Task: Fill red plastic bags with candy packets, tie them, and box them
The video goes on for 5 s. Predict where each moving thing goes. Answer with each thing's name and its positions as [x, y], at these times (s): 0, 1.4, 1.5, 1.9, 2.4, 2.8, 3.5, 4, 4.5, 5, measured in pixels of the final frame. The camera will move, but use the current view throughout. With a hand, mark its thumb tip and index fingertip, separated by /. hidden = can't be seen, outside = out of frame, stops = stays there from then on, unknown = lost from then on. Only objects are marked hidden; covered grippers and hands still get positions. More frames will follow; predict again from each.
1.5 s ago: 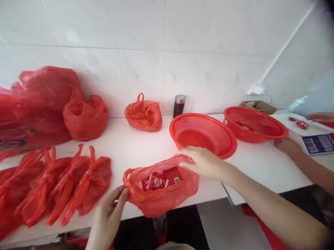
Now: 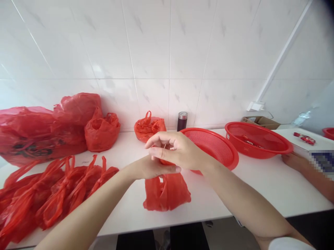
red plastic bag with candy: [166, 192] [158, 193] [156, 187] [154, 188] [159, 190] [157, 190] [144, 193] [113, 196] [121, 189] [111, 179]
left hand: [180, 169]/[181, 164] [145, 171]/[151, 174] [133, 177]/[134, 187] [141, 175]/[143, 179] [141, 183]/[147, 181] [144, 182]/[146, 182] [128, 190]/[126, 180] [109, 181]/[110, 172] [125, 198]/[130, 184] [136, 183]/[136, 171]
right hand: [151, 151]/[147, 150] [163, 165]/[166, 173] [171, 165]/[174, 173] [164, 171]/[166, 171] [170, 171]/[171, 173] [170, 172]/[170, 175] [162, 162]/[158, 159] [166, 173]/[166, 169] [168, 182]/[164, 180] [246, 145]/[251, 144]

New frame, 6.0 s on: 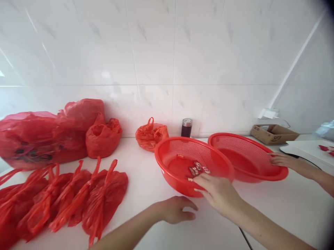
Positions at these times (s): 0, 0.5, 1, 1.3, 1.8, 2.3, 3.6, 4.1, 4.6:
red plastic carrier bag: hidden hidden hidden hidden hidden hidden [154, 169] [143, 196] [168, 213]
red plastic colander basket: [193, 165] [208, 164] stops
stuffed upright red plastic bag: [103, 138] [103, 138] [119, 137] [125, 137] [126, 136] stops
left hand: [196, 220]/[201, 212] [114, 143]/[105, 132] [116, 144]/[113, 142] [122, 144]/[119, 142] [129, 151]/[131, 141] [160, 160]/[161, 150] [153, 168]/[154, 163] [126, 185]/[127, 192] [130, 203]/[130, 201]
right hand: [205, 188]/[193, 186] [170, 193]/[167, 180] [163, 184]/[160, 181] [149, 157]/[147, 154] [153, 140]/[154, 131] [154, 137]/[154, 133] [158, 152]/[161, 155] [161, 191]/[163, 179] [180, 191]/[178, 191]

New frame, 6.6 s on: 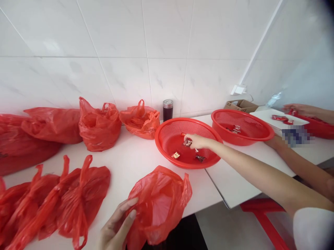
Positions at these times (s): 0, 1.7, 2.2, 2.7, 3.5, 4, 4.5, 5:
red plastic carrier bag: [158, 205] hidden hidden [144, 204] [123, 214] [108, 230] [105, 221] [127, 212]
handful of red candy packets: [188, 142] [162, 186] [162, 186] [162, 186] [162, 186] hidden hidden hidden
small bunch of candy packets: hidden [177, 139] [179, 136] [185, 139] [129, 207] hidden hidden hidden
right hand: [191, 149]/[185, 143] [178, 148]/[175, 143] [177, 141]/[176, 139] [179, 142]/[180, 141] [163, 193]/[155, 180] [159, 158]/[153, 159] [149, 139]/[144, 143] [122, 153]/[115, 141]

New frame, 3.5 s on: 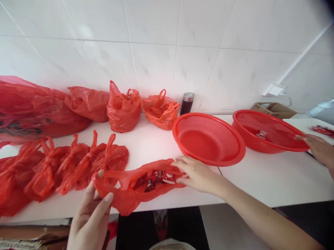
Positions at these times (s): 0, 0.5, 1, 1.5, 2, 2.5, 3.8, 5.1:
red plastic carrier bag: [142, 186] [138, 192] [147, 180] [156, 182] [153, 184] [152, 179] [155, 163] [153, 159]
left hand: [112, 191]/[99, 172] [104, 187]/[92, 167] [97, 122]/[102, 93] [163, 131]/[158, 146] [163, 139]/[158, 154] [148, 157]/[159, 161] [140, 150]/[141, 155] [129, 160]/[131, 166]
right hand: [177, 178]/[170, 165] [190, 141]/[183, 141] [187, 120]/[180, 123] [156, 130]/[150, 119] [165, 148]/[164, 143] [164, 139]/[156, 134] [170, 139]/[166, 142] [176, 136]/[173, 139]

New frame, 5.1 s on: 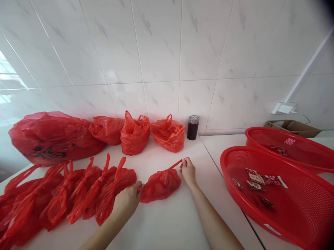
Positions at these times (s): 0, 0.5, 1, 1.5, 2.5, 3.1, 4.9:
red plastic carrier bag: [161, 185] [156, 197] [145, 194] [134, 191] stops
red plastic carrier bag: hidden hidden hidden [161, 125] [176, 174] [181, 189] hidden
left hand: [138, 186]/[139, 193] [154, 183]/[156, 181] unknown
right hand: [184, 159]/[181, 163] [173, 135]/[170, 134] [166, 138]/[168, 136] [166, 122]/[166, 123] [202, 159]/[206, 161] [206, 175]/[208, 173] [249, 179]/[245, 159]

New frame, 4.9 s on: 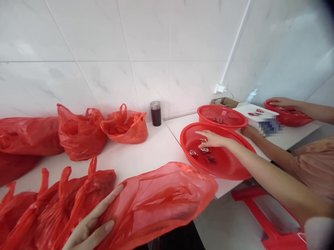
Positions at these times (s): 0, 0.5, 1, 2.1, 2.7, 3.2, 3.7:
red plastic carrier bag: hidden hidden [157, 194] [152, 193] stops
handful of red candy packets: [204, 146] [193, 147] [196, 131] [162, 188] stops
bunch of red and white candy packets: hidden hidden [194, 146] [194, 146] [190, 147] [189, 148] [181, 135]
right hand: [199, 148]/[197, 133] [191, 159]/[188, 148] [192, 136]/[191, 134] [198, 157]/[195, 152] [189, 146]/[190, 143] [189, 156]/[186, 149] [182, 138]/[181, 131]

